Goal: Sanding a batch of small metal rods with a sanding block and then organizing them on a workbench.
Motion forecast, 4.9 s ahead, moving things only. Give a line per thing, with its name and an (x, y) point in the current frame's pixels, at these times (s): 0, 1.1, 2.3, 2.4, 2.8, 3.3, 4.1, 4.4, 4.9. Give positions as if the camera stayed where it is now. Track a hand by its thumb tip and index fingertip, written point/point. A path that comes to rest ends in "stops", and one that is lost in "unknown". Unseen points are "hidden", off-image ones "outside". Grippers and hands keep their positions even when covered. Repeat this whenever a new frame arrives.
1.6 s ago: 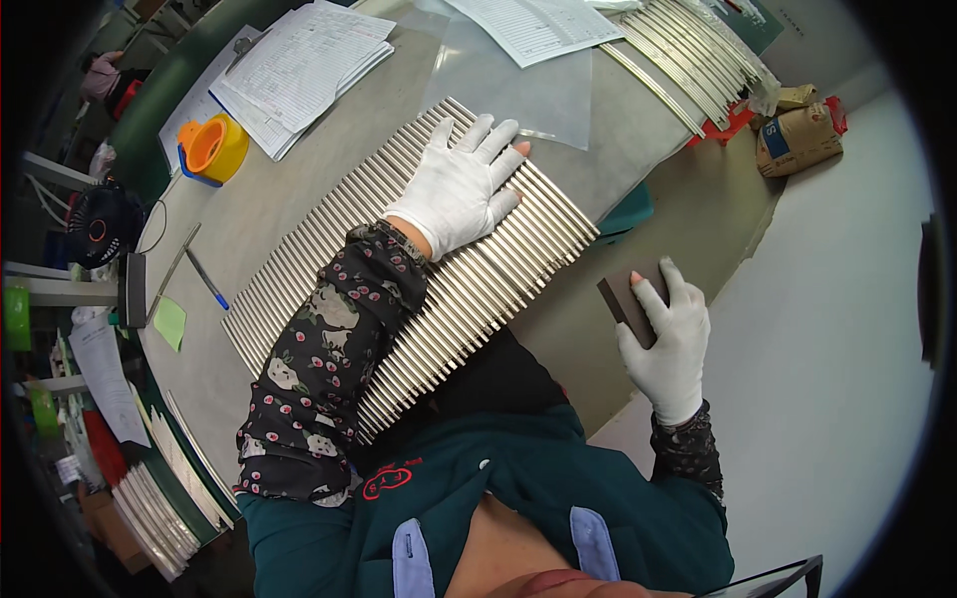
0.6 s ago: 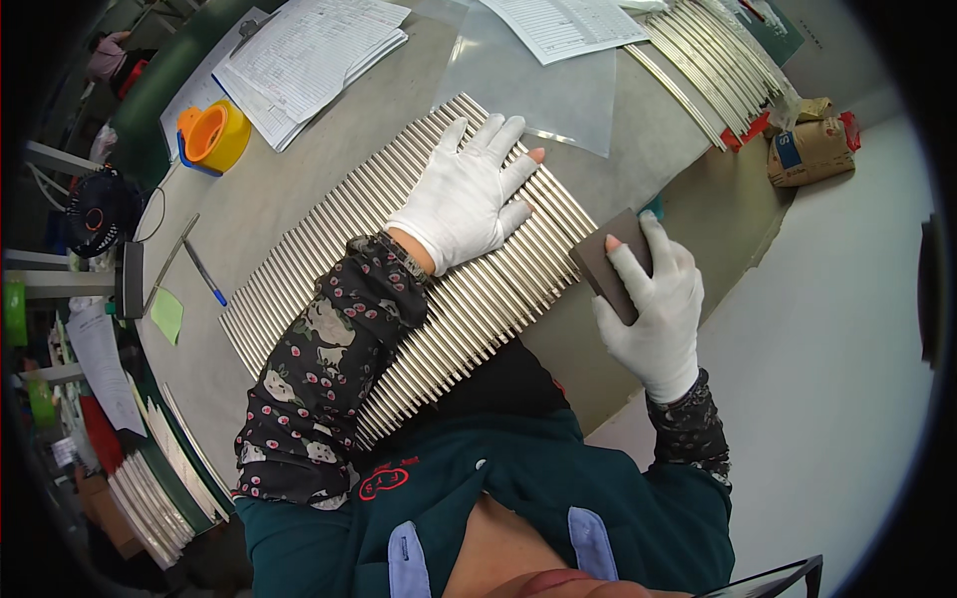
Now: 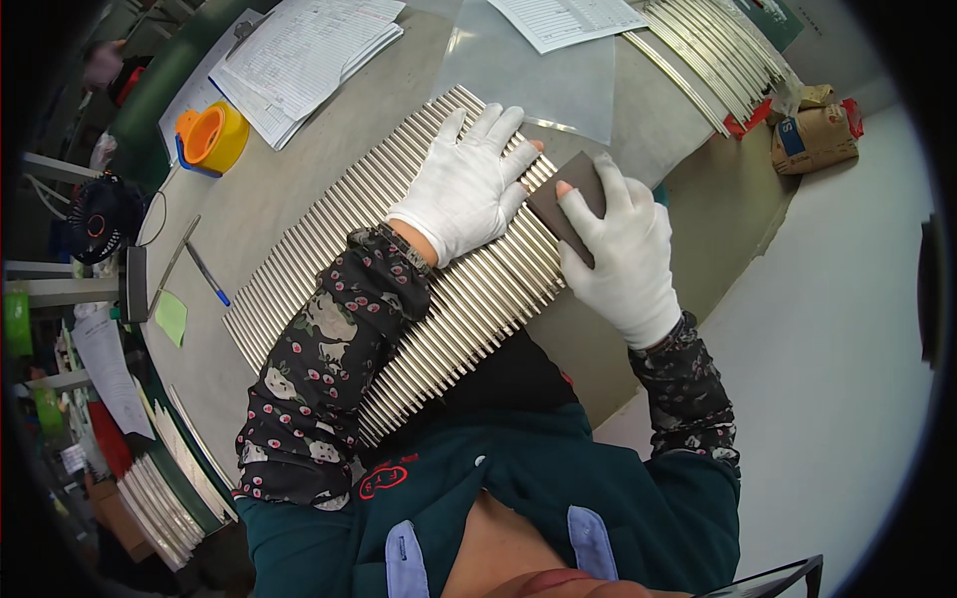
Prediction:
dark sanding block: (574, 206) (641, 267) (662, 278) (662, 280) (654, 277) (645, 283) (585, 300) (539, 252) (585, 304)
left hand: (520, 187)/(534, 142) (535, 168)/(544, 126) (464, 225)/(484, 157) (469, 225)/(489, 155) (454, 244)/(470, 176) unknown
right hand: (581, 246)/(574, 195) (630, 304)/(636, 252) (656, 304)/(662, 254) (657, 304)/(663, 254) (649, 305)/(654, 253) (643, 312)/(646, 260) (582, 334)/(574, 278) (541, 295)/(533, 241) (578, 330)/(565, 278)

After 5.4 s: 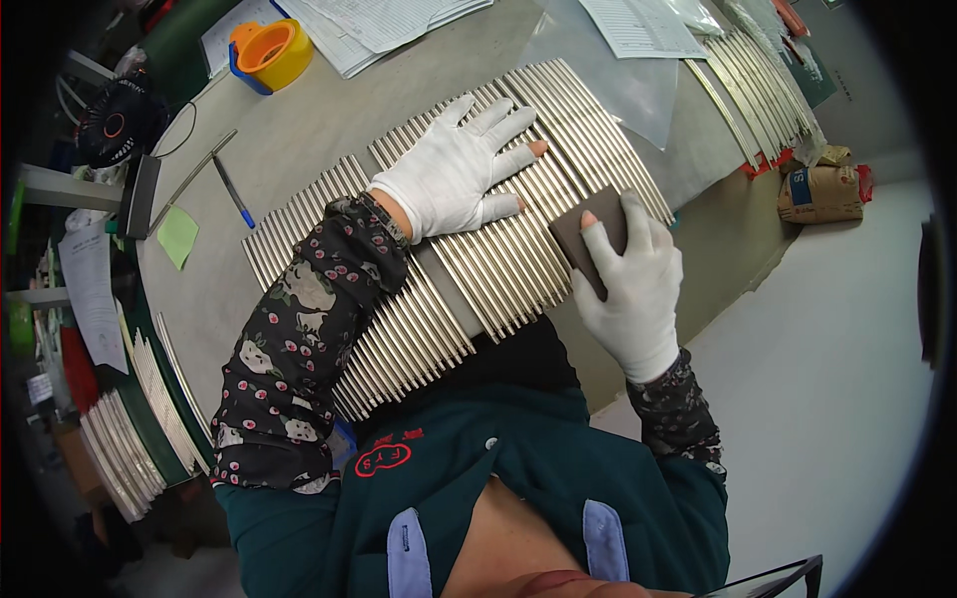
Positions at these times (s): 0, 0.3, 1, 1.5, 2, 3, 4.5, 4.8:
dark sanding block: (594, 239) (666, 303) (637, 306) (650, 306) (640, 291) (590, 310) (559, 319) (595, 304)
left hand: (520, 204)/(541, 141) (532, 185)/(548, 123) (444, 226)/(467, 156) (439, 229)/(454, 133) (392, 268)/(397, 192) (436, 322)/(457, 247) (489, 298)/(486, 274) (494, 291)/(488, 271)
right hand: (590, 274)/(596, 222) (649, 332)/(668, 280) (623, 336)/(641, 285) (638, 331)/(654, 279) (629, 316)/(637, 263) (585, 334)/(593, 283) (552, 353)/(552, 304) (564, 346)/(563, 295)

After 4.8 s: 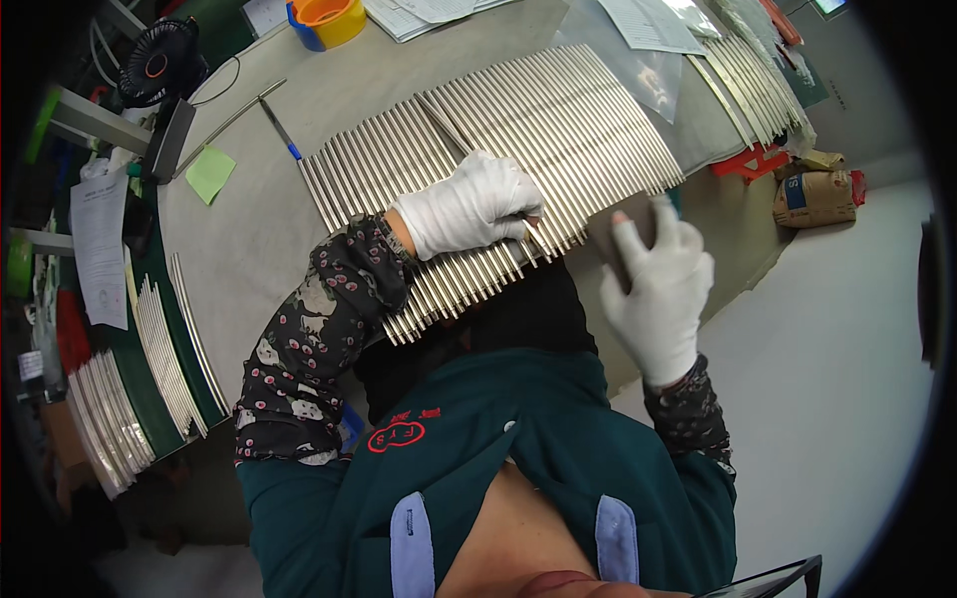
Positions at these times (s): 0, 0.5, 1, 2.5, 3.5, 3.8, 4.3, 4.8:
dark sanding block: (627, 242) (576, 262) (570, 262) (570, 272) (666, 260) (664, 260) (661, 260) (549, 292)
left hand: (529, 239)/(524, 220) (528, 239)/(523, 219) (531, 238)/(525, 218) (512, 212)/(515, 142) (516, 226)/(531, 192) (516, 235)/(527, 216) (510, 233)/(526, 221) (531, 230)/(539, 214)
right hand: (597, 287)/(599, 231) (582, 300)/(578, 245) (596, 277)/(602, 227) (571, 306)/(570, 256) (650, 279)/(675, 238) (646, 281)/(671, 240) (644, 281)/(669, 237) (565, 314)/(573, 260)

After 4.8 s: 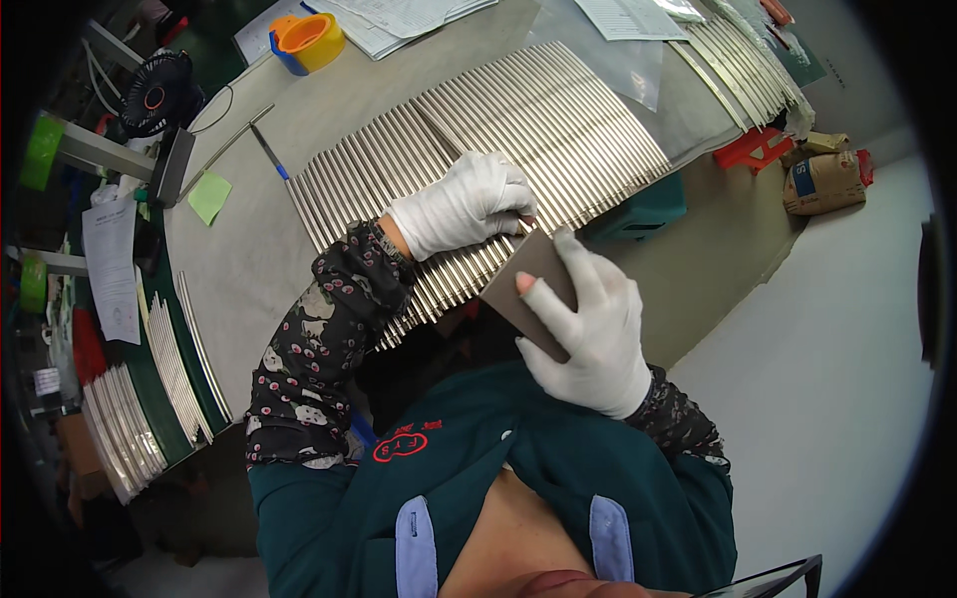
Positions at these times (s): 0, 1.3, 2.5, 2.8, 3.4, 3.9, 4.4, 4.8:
dark sanding block: (532, 293) (665, 226) (621, 219) (629, 245) (598, 232) (506, 276) (442, 333) (485, 264)
left hand: (517, 233)/(523, 216) (529, 243)/(530, 228) (514, 200)/(520, 142) (470, 212)/(474, 133) (439, 229)/(444, 166) (441, 224)/(443, 164) stops
right hand: (553, 316)/(552, 258) (646, 257)/(660, 202) (611, 243)/(619, 191) (616, 271)/(623, 218) (571, 272)/(566, 214) (529, 294)/(510, 240) (493, 314)/(463, 261) (491, 311)/(460, 262)

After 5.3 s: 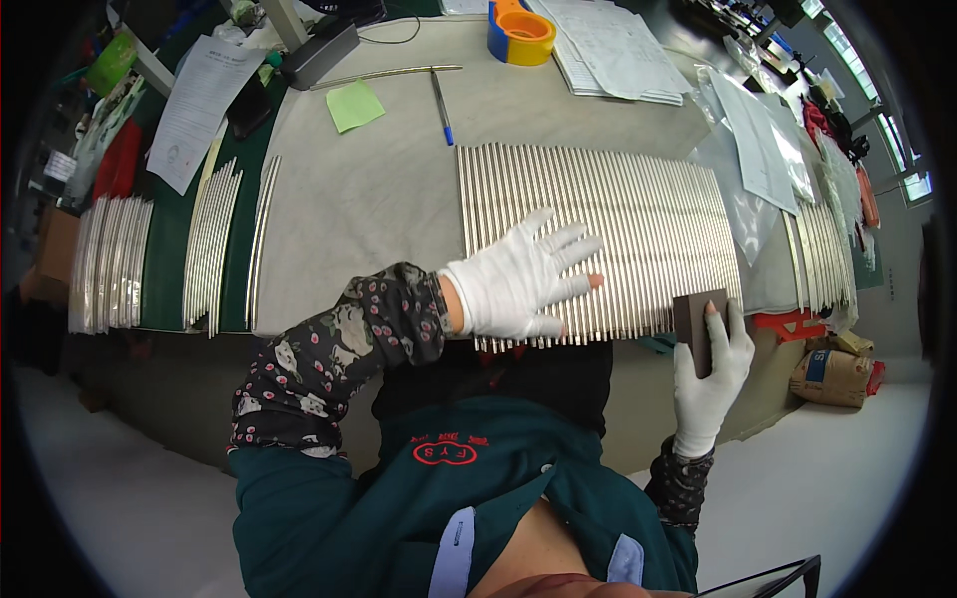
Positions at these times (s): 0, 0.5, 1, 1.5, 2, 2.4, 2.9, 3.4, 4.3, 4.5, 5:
dark sanding block: (701, 329) (725, 307) (734, 302) (759, 298) (770, 347) (780, 368) (771, 387) (774, 380) (732, 354) (730, 351) (721, 349)
batch of shiny metal rods: (601, 244) (583, 239) (579, 244) (574, 245) (588, 259) (604, 263) (599, 256) (579, 255) (573, 259) (570, 258) (565, 258)
left hand: (555, 327)/(588, 274) (480, 381)/(527, 312) (591, 347)/(624, 290) (593, 318)/(652, 261) (608, 287)/(645, 243) (696, 262)/(734, 225) (649, 324)/(690, 294) (698, 310)/(733, 282) (655, 235)/(684, 206) stops
right hand: (684, 350)/(711, 306) (705, 329)/(733, 279) (714, 322)/(741, 272) (739, 312)/(770, 273) (751, 354)/(787, 324) (761, 373)/(798, 349) (754, 391)/(789, 370) (756, 383)/(793, 362) (716, 370)/(750, 335) (716, 366)/(749, 331) (707, 367)/(740, 328)

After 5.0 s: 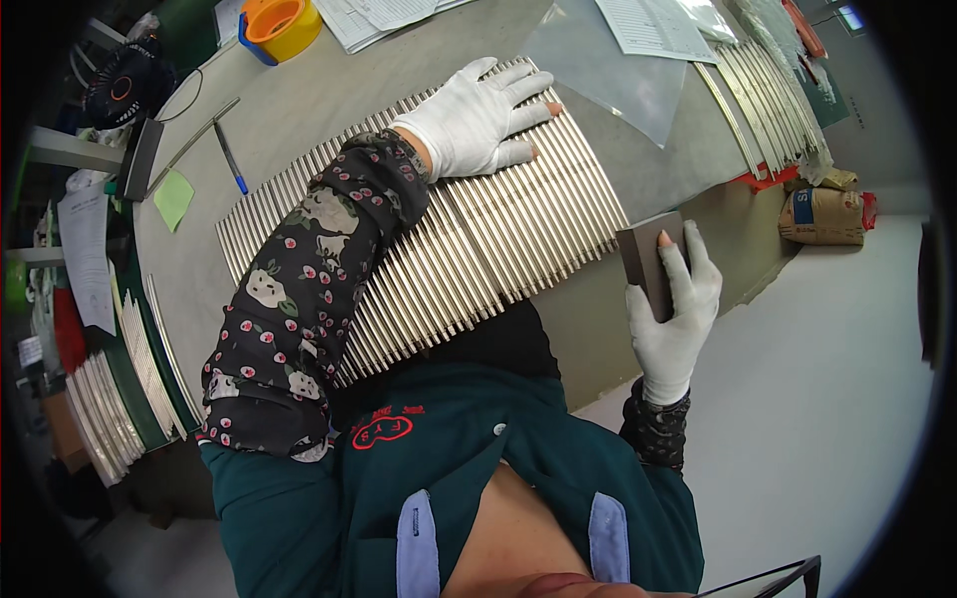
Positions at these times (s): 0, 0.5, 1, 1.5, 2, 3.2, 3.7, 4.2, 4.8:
dark sanding block: (652, 263) (636, 265) (699, 197) (690, 169) (681, 145) stops
batch of shiny metal rods: (426, 227) (420, 223) (405, 225) (393, 234) (360, 244) (340, 264) (370, 254) (381, 246) hidden
shiny metal rod: hidden hidden hidden hidden hidden (542, 123) (543, 155) stops
left hand: (525, 149)/(552, 102) (529, 147)/(552, 98) (444, 404)/(446, 389) (387, 385)/(374, 303) (317, 414)/(288, 331) (230, 362)/(206, 284) (234, 368)/(205, 297) (236, 363)/(206, 297) unknown
right hand: (638, 290)/(664, 237) (623, 294)/(646, 239) (680, 211)/(706, 168) (601, 180)/(628, 109) (373, 378)/(330, 302) (527, 210)/(553, 132) (595, 216)/(592, 199) (586, 228)/(578, 211) (583, 236)/(573, 217)

